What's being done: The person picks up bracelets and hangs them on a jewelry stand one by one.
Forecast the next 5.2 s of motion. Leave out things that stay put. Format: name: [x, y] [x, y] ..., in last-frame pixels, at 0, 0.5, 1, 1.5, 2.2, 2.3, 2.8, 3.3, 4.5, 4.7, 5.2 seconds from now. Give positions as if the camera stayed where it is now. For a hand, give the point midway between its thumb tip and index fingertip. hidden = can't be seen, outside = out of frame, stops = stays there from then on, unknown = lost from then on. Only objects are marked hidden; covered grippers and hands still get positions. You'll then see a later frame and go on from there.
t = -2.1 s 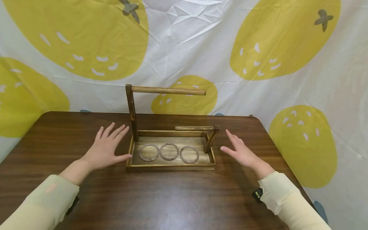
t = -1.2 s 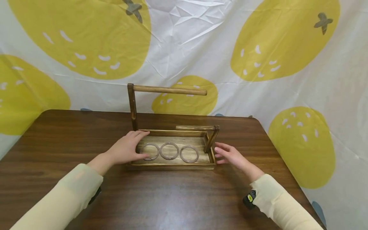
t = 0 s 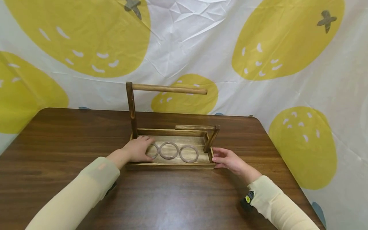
translucent pale pink bangle: [149, 151] [150, 149] [150, 144] [149, 142] [152, 137] [153, 136] [159, 134] [163, 131] [174, 129] [176, 129] [179, 128]
left hand: [159, 148] [159, 144] [158, 143] [157, 140] [160, 135] [161, 134] [165, 132] [170, 131] [179, 128] [181, 128] [185, 127]

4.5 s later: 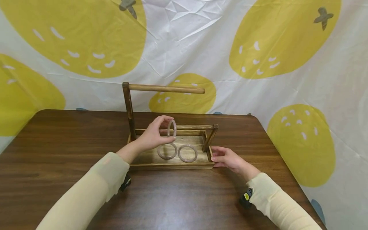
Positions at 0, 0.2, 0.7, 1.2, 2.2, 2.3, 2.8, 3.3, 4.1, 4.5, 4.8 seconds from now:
translucent pale pink bangle: [172, 129] [173, 129] [177, 128] [180, 129] [183, 130] [183, 129] [185, 129] [189, 129] [195, 130] stops
left hand: [177, 128] [179, 128] [183, 127] [185, 128] [188, 129] [189, 128] [190, 127] [192, 127] [198, 127] [197, 126] [189, 126]

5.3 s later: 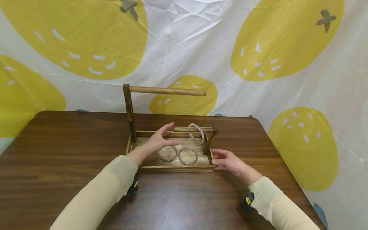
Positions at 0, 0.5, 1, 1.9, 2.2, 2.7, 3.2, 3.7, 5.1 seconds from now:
translucent pale pink bangle: [168, 153] [168, 153] [168, 153] [168, 153] [168, 153] [166, 149] [164, 146] [163, 141] [166, 134]
left hand: [179, 131] [176, 137] [175, 145] [175, 149] [175, 150] [173, 148] [170, 145] [169, 140] [171, 133]

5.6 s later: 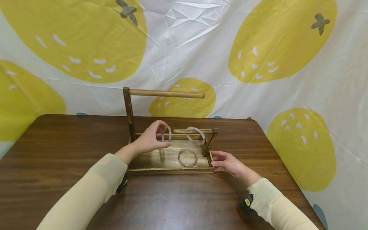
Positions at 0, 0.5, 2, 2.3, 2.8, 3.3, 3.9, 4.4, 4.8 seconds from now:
translucent pale pink bangle: [166, 134] [167, 133] [180, 132] [181, 132] [183, 132] [185, 132] [186, 133] stops
left hand: [172, 133] [173, 132] [184, 131] [186, 131] [187, 131] [189, 132] stops

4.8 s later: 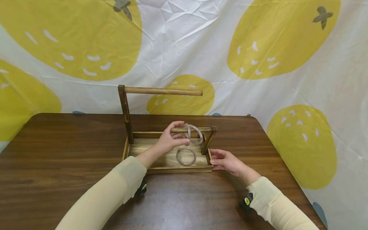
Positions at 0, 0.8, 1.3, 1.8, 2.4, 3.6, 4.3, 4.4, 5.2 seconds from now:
translucent pale pink bangle: [186, 157] [186, 157] [186, 157] [186, 157] [186, 157] [186, 157] [183, 153] [181, 152] [174, 147]
left hand: [188, 130] [178, 129] [180, 134] [180, 143] [187, 148] [192, 152] [187, 149] [186, 149] [180, 145]

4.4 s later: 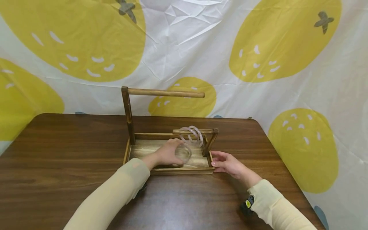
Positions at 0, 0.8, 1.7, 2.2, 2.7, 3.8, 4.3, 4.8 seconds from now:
translucent pale pink bangle: [183, 154] [176, 148] [172, 145] [168, 143] [166, 140] [165, 133] [170, 133] [174, 133]
left hand: [187, 150] [181, 146] [178, 144] [176, 142] [173, 139] [170, 132] [175, 132] [179, 132]

